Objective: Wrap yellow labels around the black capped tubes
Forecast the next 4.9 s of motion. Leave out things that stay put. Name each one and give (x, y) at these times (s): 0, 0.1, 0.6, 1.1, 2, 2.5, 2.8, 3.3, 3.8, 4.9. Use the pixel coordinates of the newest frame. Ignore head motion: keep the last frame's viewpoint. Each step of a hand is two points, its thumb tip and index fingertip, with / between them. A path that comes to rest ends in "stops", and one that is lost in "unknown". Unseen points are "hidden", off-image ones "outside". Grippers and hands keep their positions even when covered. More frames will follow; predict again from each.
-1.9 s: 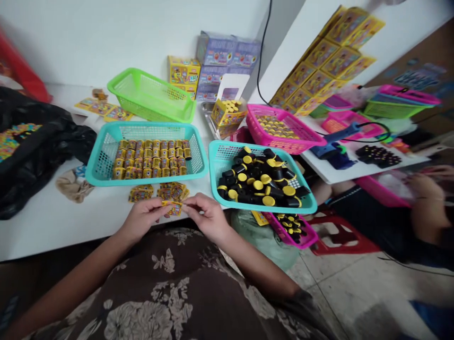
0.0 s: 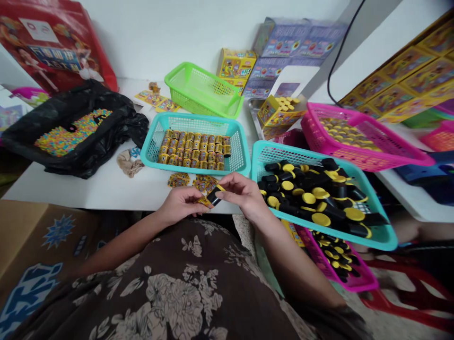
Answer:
yellow printed label: (205, 201) (204, 201) (201, 204) (199, 205) (195, 199) (202, 191) (201, 187) (206, 189) (203, 193) (206, 188)
black tube with yellow cap: (215, 195) (213, 196) (209, 194) (206, 195) (200, 193) (207, 191) (205, 192) (207, 193) (204, 197) (207, 192)
left hand: (211, 210)/(206, 206) (211, 210)/(206, 205) (207, 204)/(204, 200) (204, 195)/(203, 197) (201, 188)/(202, 190) (199, 184)/(206, 196) (204, 191)/(205, 184) (202, 184)/(206, 186) (204, 187)/(206, 191) (203, 188)/(203, 188)
right hand: (216, 194)/(221, 186) (214, 195)/(220, 187) (208, 194)/(215, 190) (205, 193)/(205, 191) (202, 195)/(200, 189) (207, 199)/(208, 191) (207, 200)/(206, 187) (208, 199)/(207, 187) (207, 200)/(203, 192) (209, 198)/(208, 187)

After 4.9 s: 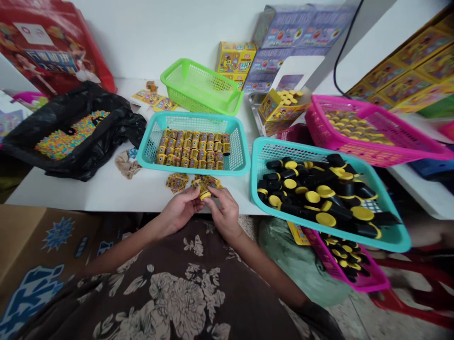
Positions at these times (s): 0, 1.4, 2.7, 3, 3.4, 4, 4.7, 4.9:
yellow printed label: (203, 189) (200, 192) (200, 194) (199, 193) (210, 193) (228, 150) (227, 159) (227, 159)
black tube with yellow cap: (204, 193) (202, 196) (202, 198) (200, 193) (214, 196) (230, 151) (227, 161) (227, 161)
left hand: (200, 189)/(200, 189) (203, 190)/(206, 195) (204, 192)/(200, 195) (208, 193)/(201, 192) (215, 189)/(209, 190) (232, 158)/(234, 154) (224, 151)/(217, 158) (174, 176)/(165, 186)
right hand: (207, 200)/(205, 188) (206, 201)/(202, 194) (209, 199)/(205, 199) (209, 201)/(206, 201) (213, 200)/(214, 191) (222, 204)/(220, 205) stops

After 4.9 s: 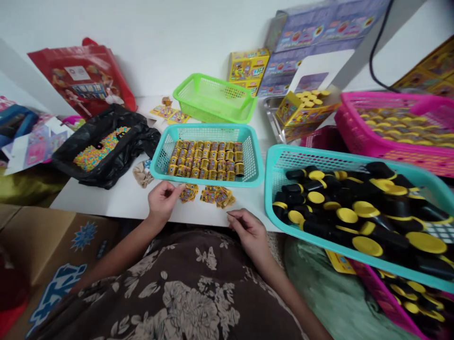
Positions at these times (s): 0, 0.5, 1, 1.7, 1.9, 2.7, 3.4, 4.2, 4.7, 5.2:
yellow printed label: hidden (181, 190) (202, 204) (215, 206) (214, 209) (202, 215) (197, 213) (196, 219) (191, 216) (189, 219)
black tube with yellow cap: hidden hidden hidden hidden hidden (212, 212) (205, 209) (201, 210) (196, 203) (195, 211)
left hand: (183, 187)/(174, 196) (185, 190)/(176, 191) (204, 204)/(197, 210) (222, 213)/(210, 214) (218, 213)/(207, 213) (207, 221)/(203, 216) (201, 224)/(197, 213) (198, 214)/(200, 211) (194, 209)/(193, 207) (191, 208)/(192, 208)
right hand: (230, 216)/(227, 218) (223, 213)/(222, 215) (206, 207)/(210, 210) (314, 172)/(323, 169) (307, 176)/(310, 169) (214, 206)/(211, 207) (206, 201)/(204, 204) (194, 204)/(199, 210) (203, 203)/(199, 197) (195, 214)/(193, 209)

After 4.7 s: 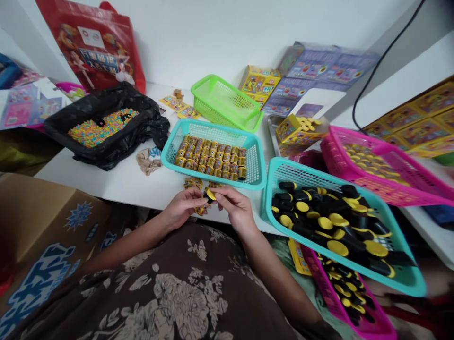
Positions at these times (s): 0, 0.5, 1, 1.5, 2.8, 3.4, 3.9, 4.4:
yellow printed label: (203, 207) (201, 209) (203, 210) (205, 210) (205, 199) (206, 193) stops
left hand: (208, 200)/(204, 199) (208, 199)/(204, 200) (208, 197)/(203, 199) (209, 198)/(206, 201) (201, 190)/(207, 199) (207, 190)/(208, 192) stops
right hand: (216, 196)/(212, 191) (206, 206)/(206, 200) (207, 204)/(209, 203) (210, 198)/(215, 198) (208, 205)/(211, 196) (208, 206)/(210, 192) stops

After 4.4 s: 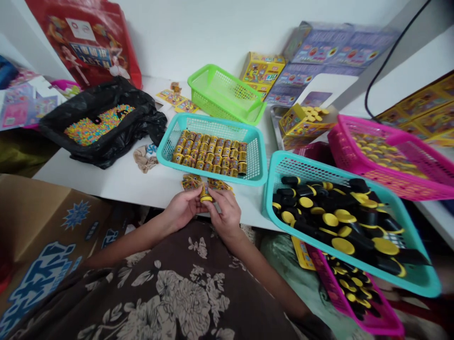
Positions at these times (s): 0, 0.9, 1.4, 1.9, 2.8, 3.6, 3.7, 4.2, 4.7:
yellow printed label: (205, 191) (203, 194) (207, 193) (207, 196) (185, 137) hidden hidden hidden (176, 147)
black tube with yellow cap: (206, 195) (203, 198) (208, 198) (207, 200) (186, 137) hidden hidden hidden (175, 148)
left hand: (204, 187)/(208, 190) (206, 188)/(207, 194) (206, 192)/(208, 196) (206, 192)/(209, 196) (190, 145)/(186, 136) (179, 144)/(181, 138) (187, 150)/(186, 146) (187, 159)/(186, 156) (191, 181)/(180, 189)
right hand: (207, 201)/(207, 190) (206, 202)/(202, 194) (209, 203)/(206, 194) (210, 200)/(209, 197) (213, 197)/(212, 197) stops

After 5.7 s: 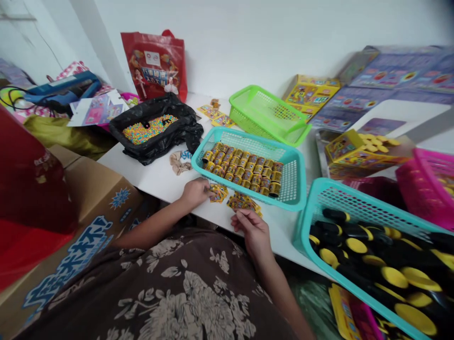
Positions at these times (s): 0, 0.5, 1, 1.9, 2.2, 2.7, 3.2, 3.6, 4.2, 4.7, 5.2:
yellow printed label: (214, 192) (216, 192) (225, 199) (246, 216) (245, 212) (235, 210) (240, 219) (236, 217) (235, 214) (229, 217) (229, 224)
black tube with yellow cap: hidden hidden hidden hidden hidden (339, 201) (257, 217) (246, 215) (244, 212) (236, 210) (236, 215)
left hand: (214, 194)/(209, 192) (213, 190)/(212, 192) (221, 197)/(214, 201) (252, 221)/(238, 224) (247, 218)/(236, 219) (242, 218)/(232, 217) (244, 225)/(240, 223) (245, 228)/(237, 223) (241, 223)/(240, 215) (236, 211)/(237, 211) (235, 218)/(236, 213)
right hand: (237, 213)/(236, 213) (222, 211)/(219, 206) (224, 202)/(227, 197) (354, 212)/(359, 216) unknown

